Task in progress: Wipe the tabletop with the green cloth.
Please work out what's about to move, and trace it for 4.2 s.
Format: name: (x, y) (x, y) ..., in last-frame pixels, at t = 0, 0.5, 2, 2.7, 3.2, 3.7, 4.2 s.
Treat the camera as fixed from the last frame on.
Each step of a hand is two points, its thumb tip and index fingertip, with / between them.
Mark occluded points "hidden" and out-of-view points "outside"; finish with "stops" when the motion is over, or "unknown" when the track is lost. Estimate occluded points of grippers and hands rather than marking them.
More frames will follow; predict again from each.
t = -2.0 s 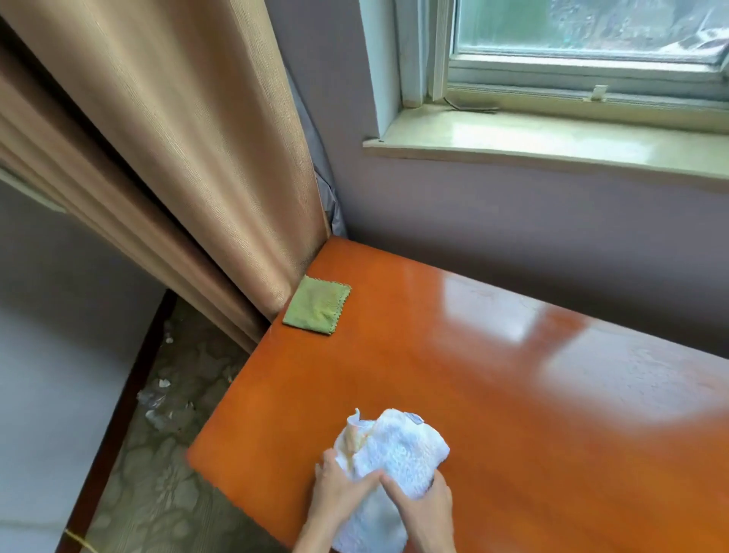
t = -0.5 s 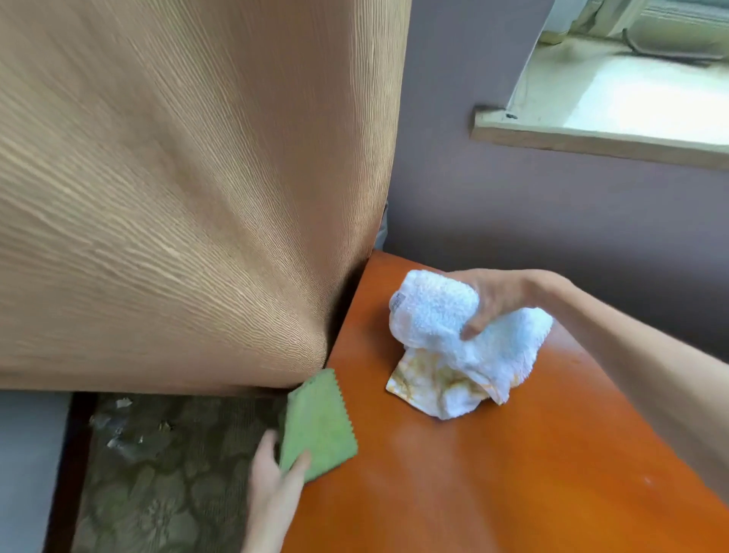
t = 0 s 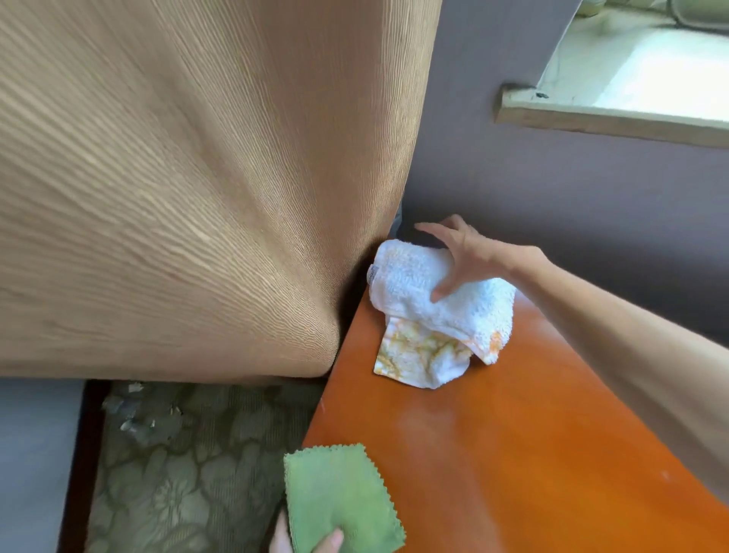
green cloth: (360, 505) outside outside outside outside outside outside
right hand: (433, 299)/(416, 224) outside outside outside outside outside outside

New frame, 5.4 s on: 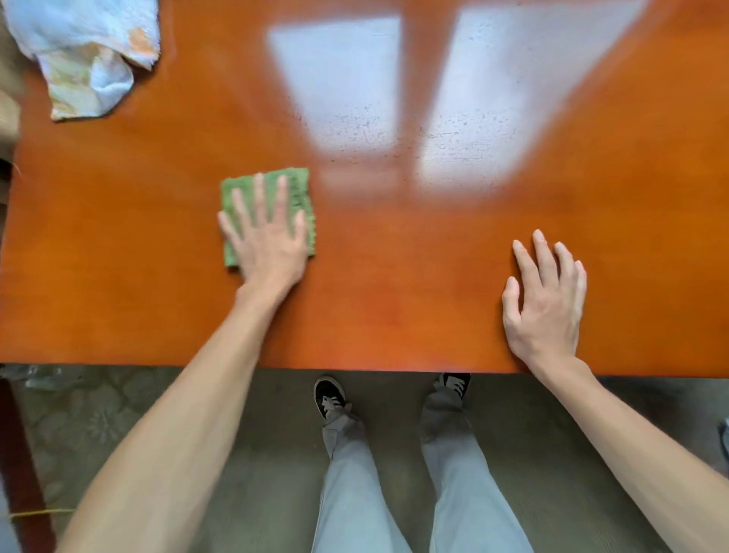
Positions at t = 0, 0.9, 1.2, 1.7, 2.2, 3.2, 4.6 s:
green cloth: (268, 217) (376, 203) (365, 293) (456, 223) (433, 314) (537, 293) outside
left hand: (298, 217)/(277, 184) (407, 206)/(387, 171) (396, 287)/(367, 254) (490, 234)/(477, 195) (465, 312)/(435, 276) (572, 296)/(544, 255) outside
right hand: (514, 277)/(525, 242) (518, 281)/(524, 244) (518, 283)/(524, 244) (540, 283)/(537, 246) (629, 295)/(621, 262) outside outside

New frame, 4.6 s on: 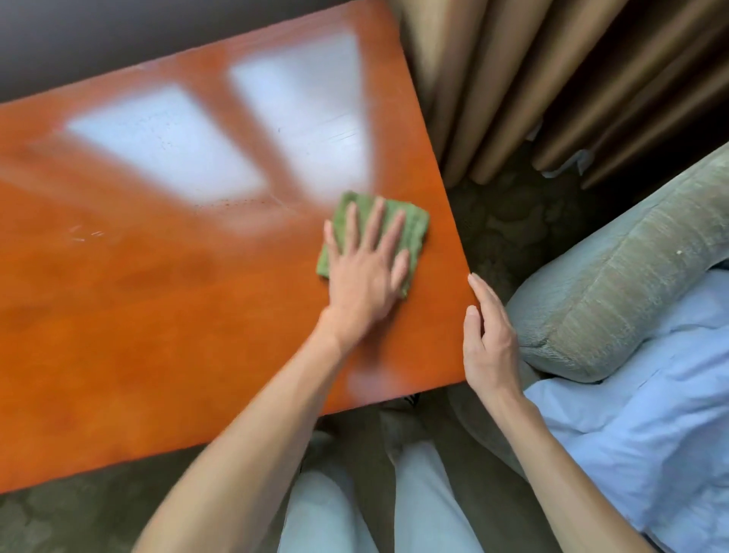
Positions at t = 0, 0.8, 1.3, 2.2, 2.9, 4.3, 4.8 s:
green cloth: (374, 243) (382, 348) (77, 270) (288, 158) (379, 186) (97, 273) outside
left hand: (401, 251)/(393, 214) (403, 386)/(417, 339) (109, 251)/(82, 238) (317, 165)/(306, 131) (401, 211)/(413, 176) (124, 282)/(105, 243) outside
right hand: (472, 305)/(468, 275) (473, 294)/(472, 273) (394, 200)/(418, 169) (417, 200)/(431, 172) (412, 191)/(434, 163) (127, 221)/(117, 187) (122, 223)/(117, 190)

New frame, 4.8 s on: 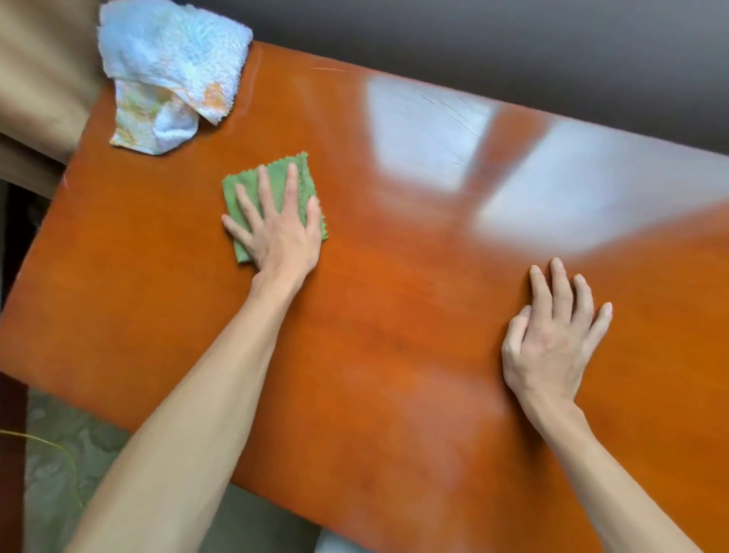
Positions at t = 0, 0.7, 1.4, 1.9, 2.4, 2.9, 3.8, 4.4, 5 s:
green cloth: (275, 208) (258, 255) (229, 223) (79, 213) (154, 184) (229, 269) (426, 191) (329, 102) (514, 180)
left hand: (311, 201)/(290, 168) (295, 266)/(289, 226) (255, 241)/(262, 201) (116, 206)/(96, 181) (187, 191)/(179, 155) (262, 288)/(261, 246) (456, 221)/(467, 179) (363, 114)/(358, 74) (550, 207)/(558, 167)
right hand: (530, 310)/(544, 270) (510, 302)/(534, 265) (322, 227)/(331, 192) (320, 228)/(331, 194) (320, 228)/(332, 194) (324, 228)/(331, 192) (549, 218)/(579, 194) (548, 218)/(579, 191) (566, 220)/(586, 194)

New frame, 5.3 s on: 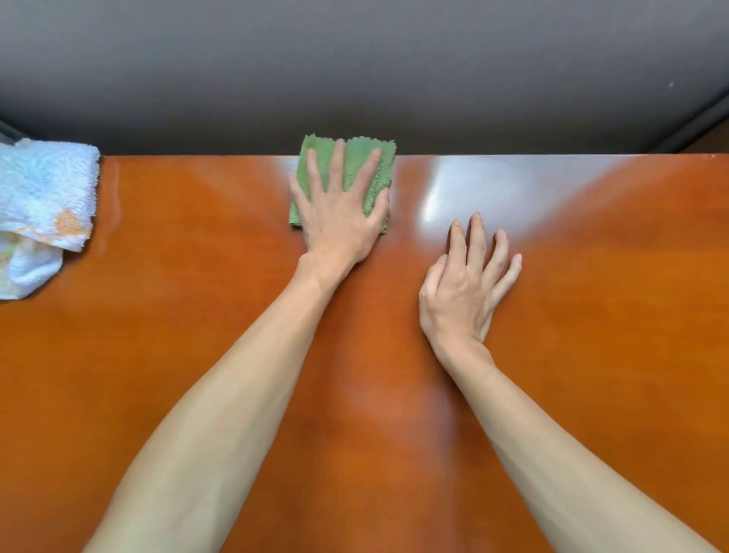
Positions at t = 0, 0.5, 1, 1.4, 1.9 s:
green cloth: (343, 185) (351, 240) (618, 243) (528, 324) (604, 186)
left hand: (381, 194)/(371, 153) (393, 243)/(377, 203) (674, 272)/(664, 222) (569, 346)/(563, 295) (656, 188)/(637, 145)
right hand: (447, 261)/(460, 226) (463, 262)/(468, 223) outside outside outside

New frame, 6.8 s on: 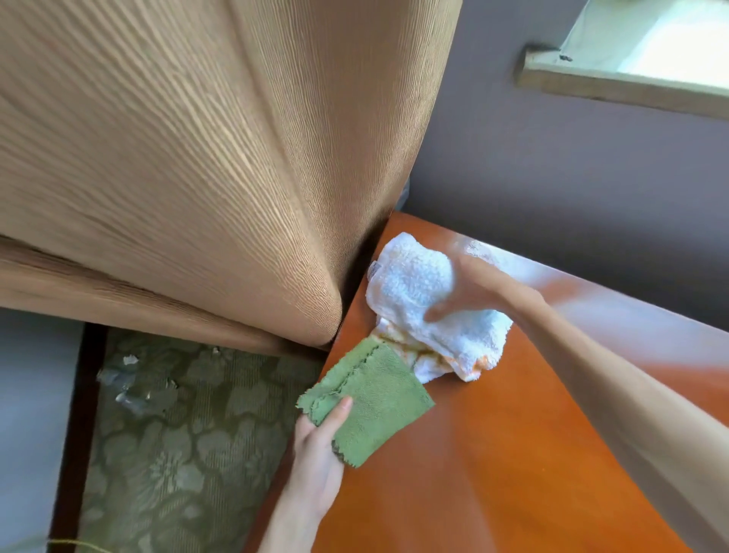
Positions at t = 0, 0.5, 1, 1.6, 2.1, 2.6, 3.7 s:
stained white towel: (435, 308) hidden hidden hidden hidden hidden (449, 273)
green cloth: (367, 400) hidden hidden hidden hidden hidden (389, 380)

